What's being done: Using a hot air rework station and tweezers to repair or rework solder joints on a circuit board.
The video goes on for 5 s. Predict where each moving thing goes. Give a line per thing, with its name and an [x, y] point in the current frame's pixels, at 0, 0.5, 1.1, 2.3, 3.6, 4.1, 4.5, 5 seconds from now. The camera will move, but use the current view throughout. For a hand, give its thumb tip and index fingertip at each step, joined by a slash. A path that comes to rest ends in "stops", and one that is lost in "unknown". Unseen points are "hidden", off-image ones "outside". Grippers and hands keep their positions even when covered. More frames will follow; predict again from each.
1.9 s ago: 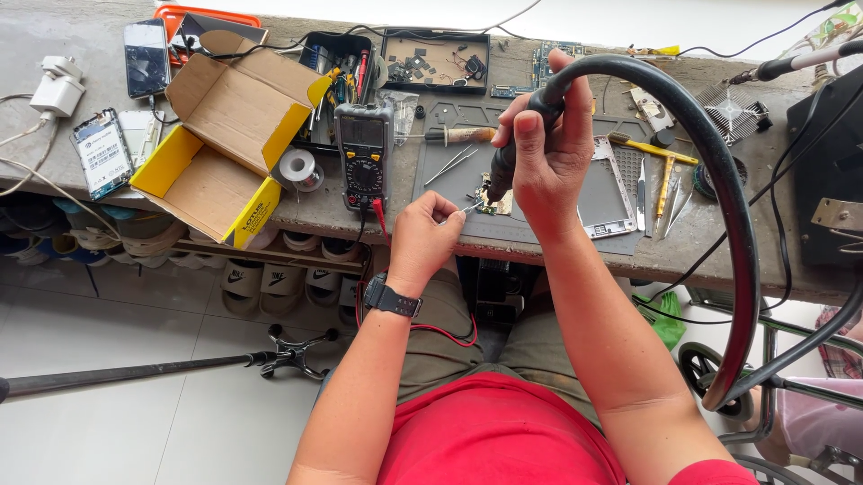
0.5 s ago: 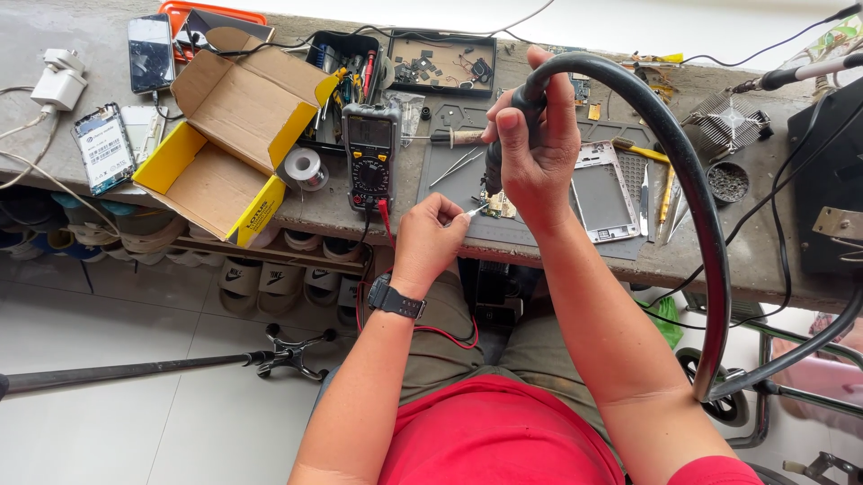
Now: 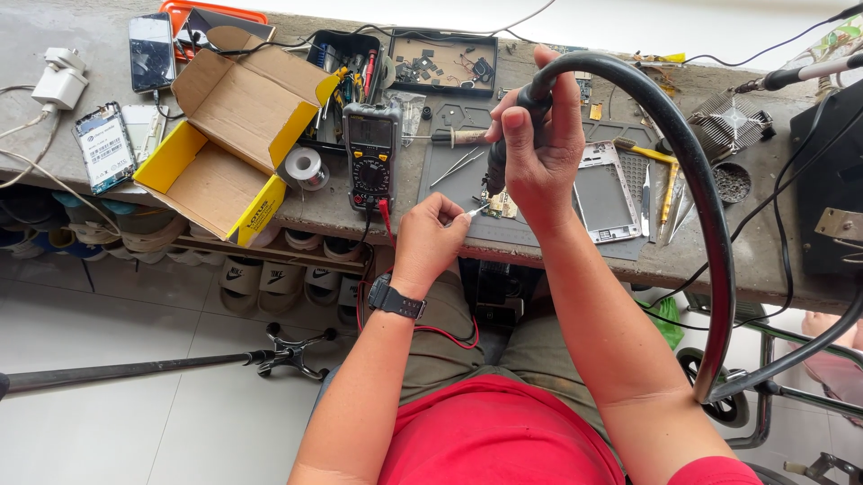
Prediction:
right hand: [514, 111]/[540, 54] [517, 111]/[541, 57] [513, 105]/[539, 50] [534, 110]/[558, 56] [540, 115]/[564, 61] [534, 111]/[560, 56] [524, 97]/[550, 43] [528, 94]/[555, 40]

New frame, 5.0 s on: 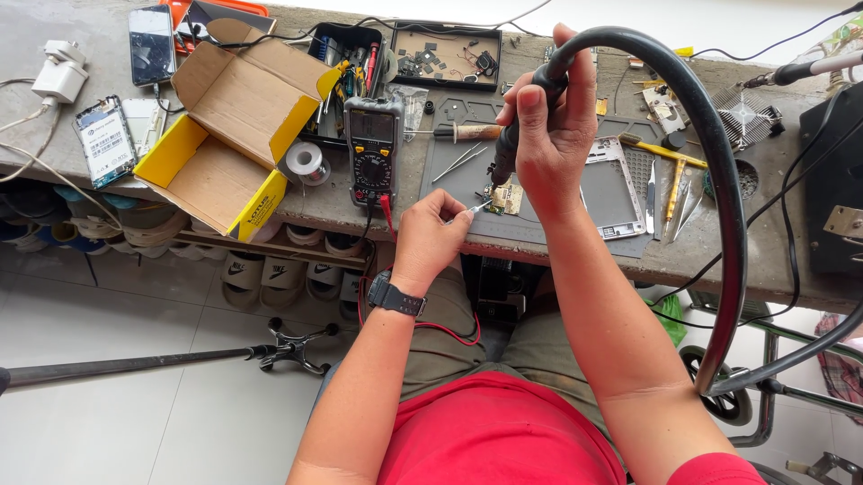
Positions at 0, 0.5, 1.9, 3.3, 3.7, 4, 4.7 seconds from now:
black hot air gun handpiece: [523, 119] [525, 121] [537, 142] [532, 118] [536, 118] [524, 117] [531, 121]
right hand: [532, 87]/[560, 31] [536, 92]/[565, 37] [546, 118]/[571, 63] [543, 85]/[573, 30] [548, 83]/[578, 30] [533, 85]/[562, 30] [541, 90]/[571, 34]

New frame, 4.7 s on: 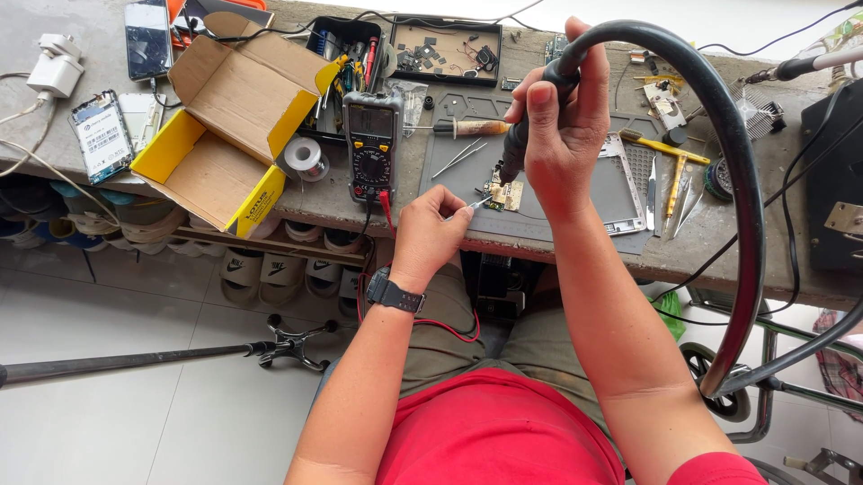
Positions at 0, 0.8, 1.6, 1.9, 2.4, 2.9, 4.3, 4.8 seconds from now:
black hot air gun handpiece: [533, 116] [540, 133] [545, 127] [545, 129] [562, 127] [565, 125] [567, 127] [576, 126]
right hand: [542, 84]/[573, 27] [551, 108]/[581, 51] [561, 96]/[592, 39] [563, 97]/[593, 42] [583, 92]/[618, 39] [585, 91]/[619, 36] [592, 92]/[630, 39] [603, 91]/[644, 39]

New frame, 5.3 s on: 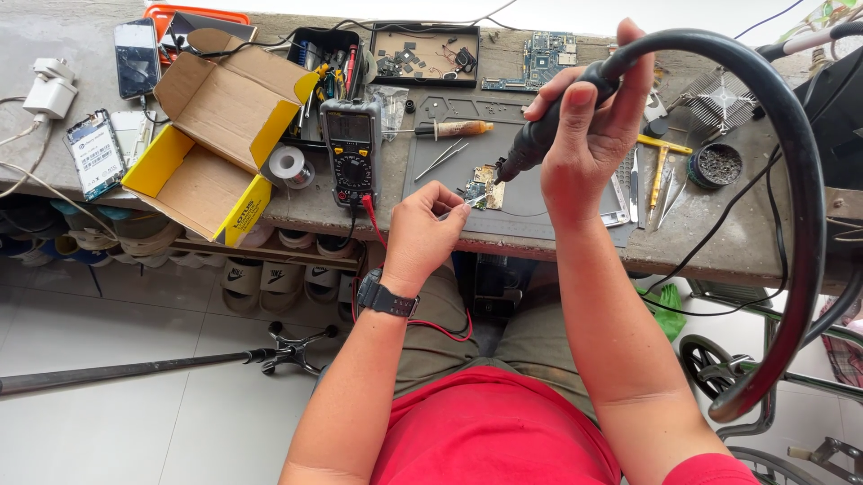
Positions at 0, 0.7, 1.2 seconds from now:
black hot air gun handpiece: [557, 120] [599, 126] [799, 114]
metal tweezers: [471, 202] [474, 214] [453, 210]
left hand: [465, 208]/[461, 216] [471, 217]/[468, 226] [448, 218]/[444, 222]
right hand: [583, 85]/[627, 30] [646, 86]/[711, 22] outside

